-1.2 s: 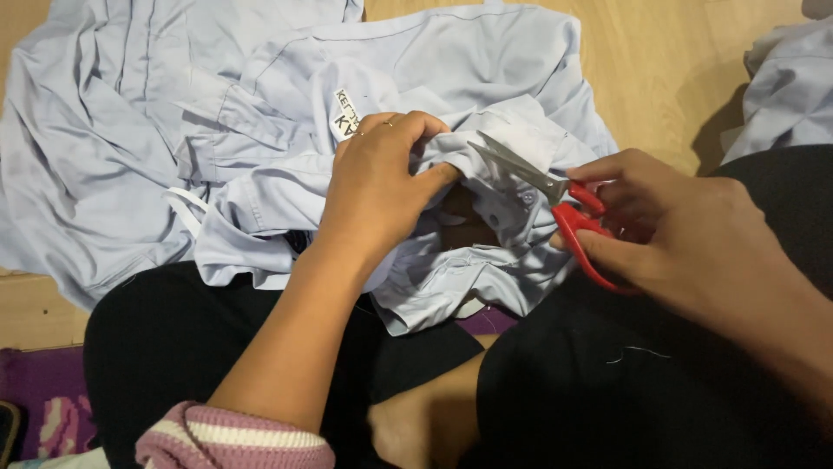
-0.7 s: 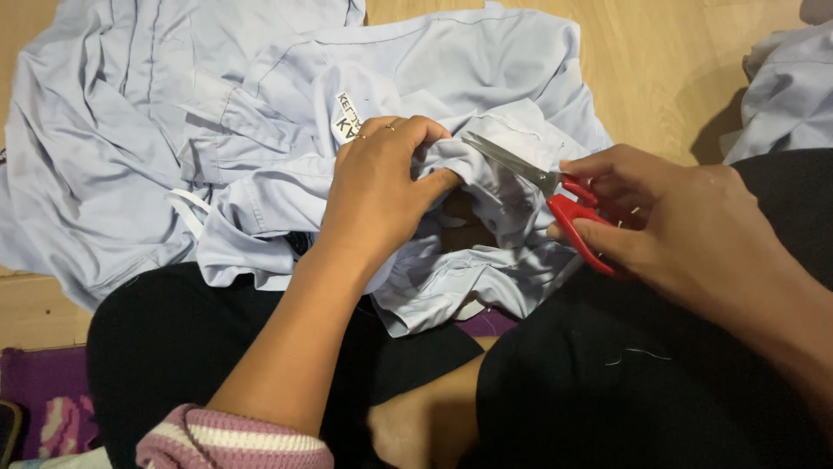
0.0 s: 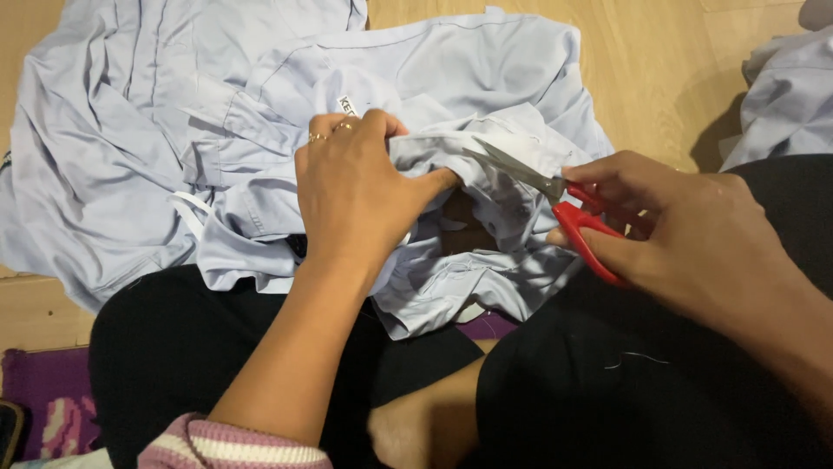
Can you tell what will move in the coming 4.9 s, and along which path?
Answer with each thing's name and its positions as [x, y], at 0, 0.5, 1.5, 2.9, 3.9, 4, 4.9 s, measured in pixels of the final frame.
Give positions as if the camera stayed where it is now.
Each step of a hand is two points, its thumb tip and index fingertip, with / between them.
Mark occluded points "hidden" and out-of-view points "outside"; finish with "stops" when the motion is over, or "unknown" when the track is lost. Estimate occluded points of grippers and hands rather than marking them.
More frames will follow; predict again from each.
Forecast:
red-handled scissors: [557, 193] [573, 177] [536, 168] [561, 145] [573, 136] [596, 123] [585, 133]
light blue shirt with lettered patch: [432, 149] [436, 147] [416, 158] [411, 137] [411, 153] stops
left hand: [455, 168]/[400, 143] [451, 169]/[420, 135] [342, 152]/[374, 159] [451, 204]/[465, 137] [512, 187]/[506, 196] stops
right hand: [565, 236]/[574, 181] [553, 221]/[570, 159] [516, 197]/[540, 173] [520, 190]/[539, 156] [535, 172]/[546, 138] [551, 161]/[569, 126] [539, 167]/[556, 132]

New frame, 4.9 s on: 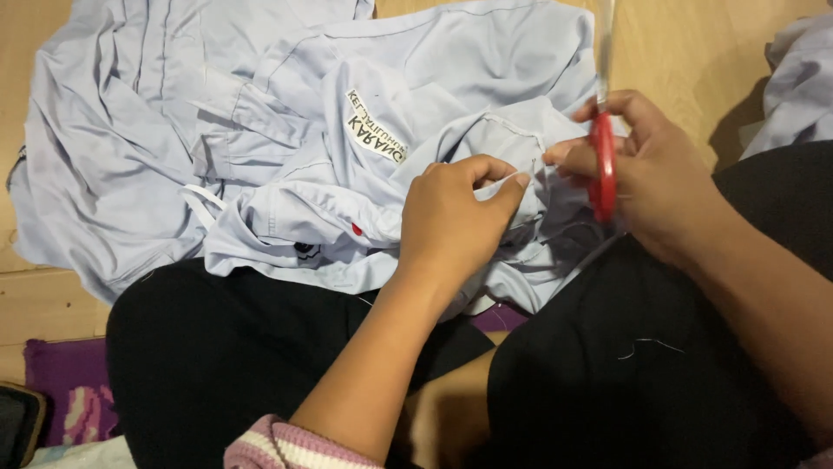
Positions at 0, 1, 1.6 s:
red-handled scissors: [601, 120] [537, 179] [550, 160]
left hand: [522, 175]/[518, 187] [469, 146]/[474, 156] [466, 156]/[464, 153]
right hand: [553, 156]/[571, 120] [515, 217]/[529, 171] [518, 197]/[529, 168]

